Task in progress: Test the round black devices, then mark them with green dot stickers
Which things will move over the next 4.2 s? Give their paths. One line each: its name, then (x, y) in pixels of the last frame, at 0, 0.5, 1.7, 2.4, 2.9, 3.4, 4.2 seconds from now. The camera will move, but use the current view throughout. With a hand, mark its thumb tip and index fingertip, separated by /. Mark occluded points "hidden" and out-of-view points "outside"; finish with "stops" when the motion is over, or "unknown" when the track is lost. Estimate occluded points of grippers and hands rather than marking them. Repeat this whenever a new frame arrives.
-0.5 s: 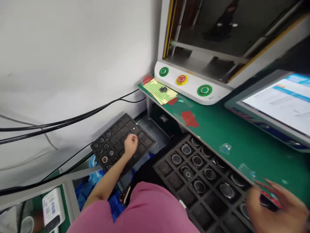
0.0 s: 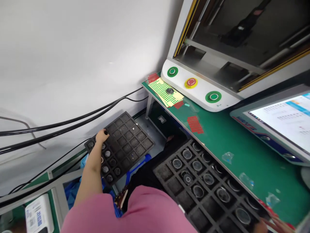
round black device: (106, 132) (146, 133) hidden hidden hidden hidden hidden
clear protective film: hidden hidden (293, 209) (290, 184) (289, 172) stops
left hand: (113, 129)/(110, 128) (142, 127)/(147, 132) unknown

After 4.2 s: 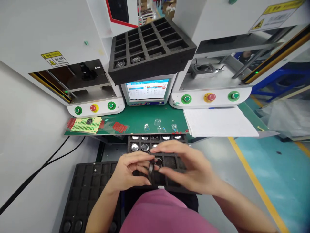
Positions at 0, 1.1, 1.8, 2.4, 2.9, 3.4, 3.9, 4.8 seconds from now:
round black device: (151, 171) (156, 172) (158, 180) (155, 161) (160, 165) (166, 167) (166, 174) (170, 179)
left hand: (153, 184)/(154, 159) (159, 186)/(156, 157) (159, 198)/(157, 161) (154, 158)/(163, 158) (164, 165)/(171, 165) (170, 170)/(175, 164) (164, 166)/(175, 172) (165, 161)/(180, 176)
right hand: (162, 166)/(159, 154) (158, 172)/(167, 162) (158, 182)/(160, 157) (164, 153)/(158, 150) (161, 161)/(159, 158) (167, 160)/(168, 163) (182, 185)/(183, 157) (176, 201)/(187, 160)

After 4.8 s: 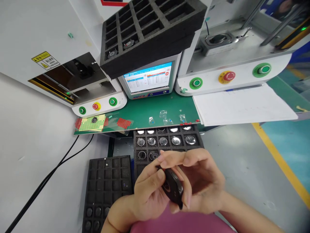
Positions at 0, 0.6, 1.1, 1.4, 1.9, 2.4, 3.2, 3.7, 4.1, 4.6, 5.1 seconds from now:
round black device: (154, 155) (154, 155) (154, 155) (154, 155) (154, 155) (154, 155) (154, 155) (154, 155) (154, 155) (155, 155) (168, 170)
round black device: (172, 186) (160, 157) (140, 114) stops
small red sticker: hidden hidden hidden hidden hidden hidden (126, 123) (187, 160) (176, 165) (175, 152) (173, 145)
left hand: (164, 166)/(183, 185) (154, 141)/(162, 154) (141, 111)/(139, 110) (128, 114)/(126, 114) (126, 118)/(124, 118) (126, 118)/(124, 118) (126, 117)/(124, 118) (127, 117)/(124, 115) (154, 153)/(152, 152) (155, 158)/(156, 154) (174, 183)/(170, 159)
right hand: (177, 214)/(190, 167) (162, 172)/(169, 146) (177, 148)/(178, 143) (158, 143)/(161, 144) (129, 132)/(130, 131) (129, 132)/(129, 130) (125, 125)/(127, 125) (182, 154)/(188, 157) (175, 160)/(177, 163) (173, 156)/(174, 154) (171, 166)/(173, 147)

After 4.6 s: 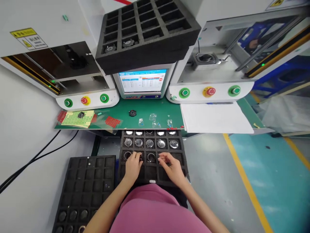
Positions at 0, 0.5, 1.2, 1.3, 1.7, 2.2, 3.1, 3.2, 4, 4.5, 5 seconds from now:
round black device: (140, 157) (152, 172) (149, 166) (150, 166) (153, 171) (155, 171) (147, 161) (147, 163) (154, 167) (153, 171) (166, 180)
small red sticker: (159, 155) (159, 148) (165, 160) (163, 166) (159, 173) (158, 175) (145, 156) (146, 156) (148, 161) (150, 165) hidden
left hand: (140, 161)/(142, 156) (157, 185)/(155, 161) (157, 180)/(150, 155) (158, 179)/(151, 155) (159, 186)/(154, 158) (159, 185)/(157, 157) (146, 158)/(155, 160) (146, 158)/(153, 164) (156, 169)/(162, 162) (151, 160)/(157, 172) (161, 165)/(164, 171)
right hand: (157, 159)/(158, 157) (156, 168)/(158, 150) (163, 160)/(165, 165) (161, 166)/(165, 171) (158, 173)/(162, 181) (157, 173)/(160, 182) (161, 156)/(154, 152) (157, 158)/(149, 153) (154, 163)/(149, 159) (158, 178)/(161, 160) (166, 200)/(178, 179)

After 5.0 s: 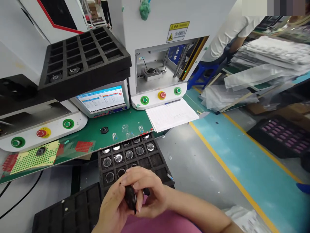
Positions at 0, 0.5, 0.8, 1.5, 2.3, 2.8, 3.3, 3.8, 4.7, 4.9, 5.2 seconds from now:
round black device: (131, 197) (143, 221) (138, 226) (125, 213) (130, 128) (126, 120) stops
round black device: (104, 130) (104, 130) (104, 130) (104, 130) (104, 130) (101, 133) (102, 132) (102, 124) (109, 126) stops
left hand: (124, 182)/(133, 186) (128, 207)/(146, 219) (120, 209)/(136, 226) (122, 196)/(132, 199) (103, 140)/(100, 135) (103, 133)/(100, 131) (104, 133)/(101, 130) (108, 121)/(106, 121) (113, 124)/(110, 121) stops
right hand: (132, 219)/(132, 193) outside/(145, 223) outside outside/(142, 221) (125, 131)/(128, 125) (121, 121)/(121, 117) (122, 121)/(122, 117) unknown

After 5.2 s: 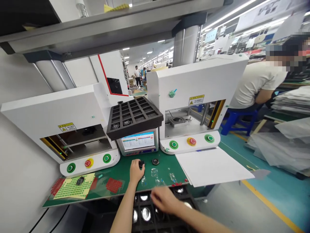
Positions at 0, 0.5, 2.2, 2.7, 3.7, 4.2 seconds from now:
round black device: (141, 164) (142, 164) (143, 163) (143, 163) (102, 150) (94, 139)
round black device: (177, 120) (177, 120) (180, 118) (187, 159) (190, 165) (190, 165)
left hand: (143, 163)/(141, 160) (142, 162)/(140, 161) (99, 133)/(97, 132) (121, 181)/(125, 175) (106, 151)/(105, 147) (98, 137)/(96, 135)
right hand: (149, 197)/(151, 195) (153, 223)/(155, 224) (176, 115)/(177, 114) (187, 161)/(188, 157) (155, 165)/(155, 160) (157, 165)/(156, 160)

